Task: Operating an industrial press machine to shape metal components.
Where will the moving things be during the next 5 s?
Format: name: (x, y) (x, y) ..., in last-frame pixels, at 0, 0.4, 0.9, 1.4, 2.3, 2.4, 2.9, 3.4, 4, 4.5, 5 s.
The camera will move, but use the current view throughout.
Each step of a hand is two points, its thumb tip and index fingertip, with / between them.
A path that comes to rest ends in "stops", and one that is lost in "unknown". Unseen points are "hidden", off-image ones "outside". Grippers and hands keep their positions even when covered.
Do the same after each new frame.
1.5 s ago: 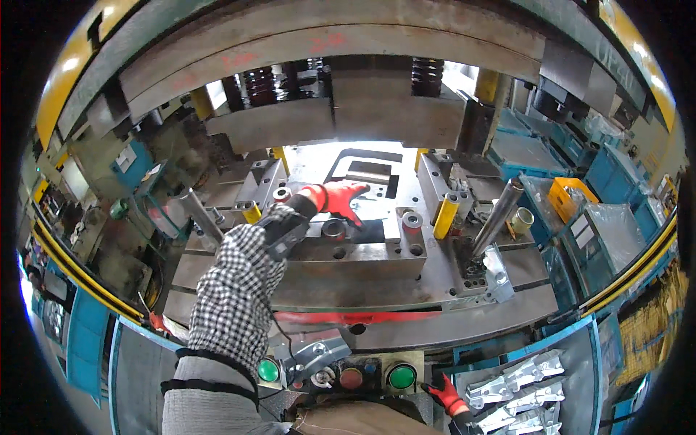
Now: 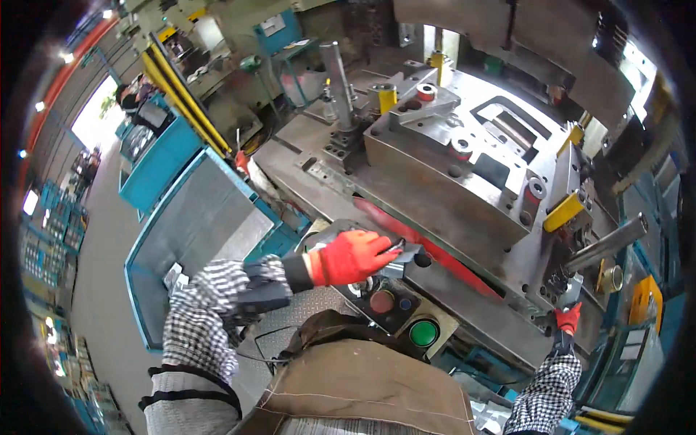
stamped silver metal bracket: (394, 257) (376, 252) (380, 250) (378, 251) (368, 249) stops
stamped silver metal bracket: (570, 294) (588, 307) (615, 356) (615, 331) (557, 300) (517, 272) (477, 135) (468, 141) stops
left hand: (372, 271)/(399, 250) (392, 279)/(407, 252) (391, 281)/(402, 235) (394, 276)/(413, 230) (362, 275)/(384, 237) (360, 273)/(380, 233) (364, 278)/(385, 241) (367, 277)/(393, 245) (337, 245)/(335, 212) (318, 257)/(310, 237) (317, 252)/(313, 234)
right hand: (554, 306)/(581, 295) (570, 324)/(591, 325) (586, 373)/(604, 374) (586, 356)/(609, 349) (516, 346)/(574, 308) (506, 314)/(560, 263) (500, 170)/(504, 129) (488, 150)/(500, 137) (443, 350)/(453, 335) (425, 337)/(455, 333) (423, 333)/(452, 331)

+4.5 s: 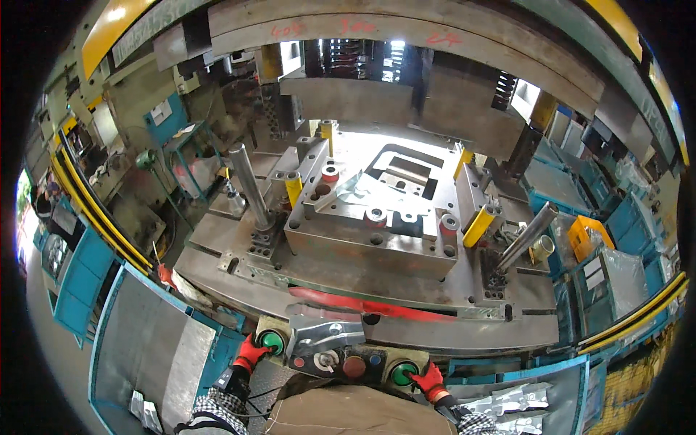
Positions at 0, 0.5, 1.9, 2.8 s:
stamped silver metal bracket: (370, 192) (370, 192) (379, 201) (348, 350)
left hand: (270, 348)/(253, 332) (266, 345)/(255, 328) (393, 221)/(409, 192) (361, 373)/(379, 335)
right hand: (402, 375)/(426, 359) (398, 374)/(423, 359) (412, 418)/(423, 413) (405, 354)/(410, 335)

